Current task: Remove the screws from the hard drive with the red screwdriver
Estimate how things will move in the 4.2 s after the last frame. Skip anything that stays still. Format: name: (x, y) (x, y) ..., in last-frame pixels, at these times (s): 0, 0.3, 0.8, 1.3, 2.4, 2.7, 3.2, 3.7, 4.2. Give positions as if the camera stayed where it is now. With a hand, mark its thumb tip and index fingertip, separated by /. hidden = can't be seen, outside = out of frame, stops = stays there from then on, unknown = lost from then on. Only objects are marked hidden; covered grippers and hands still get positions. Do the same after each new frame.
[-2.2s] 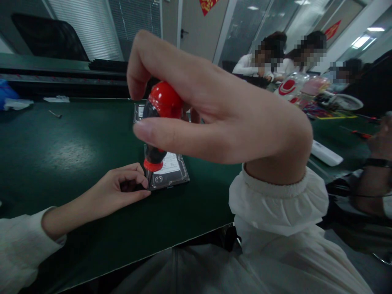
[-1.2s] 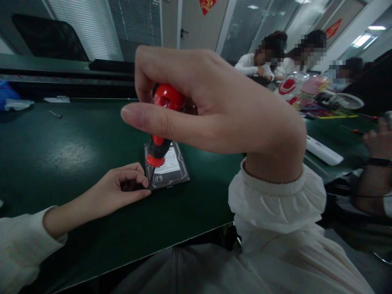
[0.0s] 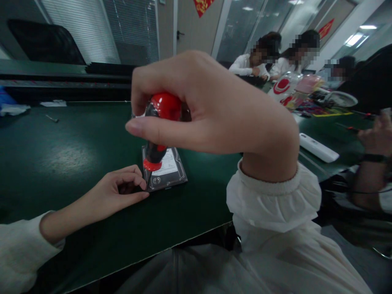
red and black screwdriver: (159, 132) (160, 132) (159, 128) (158, 130) (161, 130) (151, 129) (157, 132) (162, 128) hidden
right hand: (129, 128)/(147, 124) (124, 131)/(146, 121) (140, 130)/(140, 108) (135, 137)/(133, 106) (142, 132)/(138, 105) (131, 140)/(133, 109) (127, 138)/(134, 111) (131, 117)/(151, 114) (234, 109)/(235, 104)

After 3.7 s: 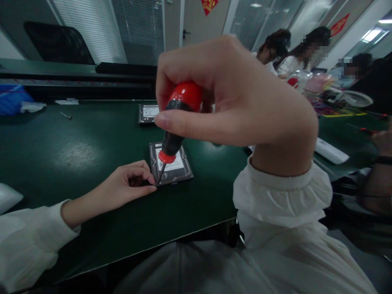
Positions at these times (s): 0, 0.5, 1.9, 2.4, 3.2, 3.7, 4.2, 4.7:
red and black screwdriver: (178, 123) (239, 112) (196, 174) stops
left hand: (156, 187)/(152, 187) (156, 188)/(153, 186) (157, 190)/(148, 188) (157, 191)/(148, 187) (155, 193)/(146, 186) (149, 163)/(148, 162) (150, 162)/(150, 164) (150, 164)/(152, 166)
right hand: (151, 112)/(164, 110) (242, 107)/(243, 102) (183, 133)/(184, 125) unknown

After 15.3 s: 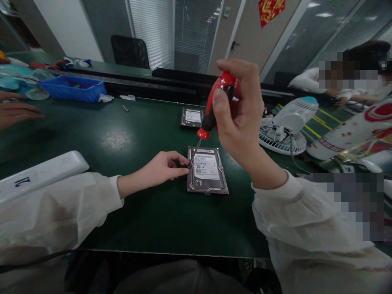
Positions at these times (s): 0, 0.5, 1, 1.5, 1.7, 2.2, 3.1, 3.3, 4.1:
right hand: (220, 97)/(212, 68) (216, 97)/(212, 72) (221, 94)/(215, 69) (222, 92)/(215, 70) (221, 92)/(214, 72) (223, 91)/(217, 71) (222, 96)/(206, 65) (217, 90)/(206, 70) (212, 103)/(215, 78)

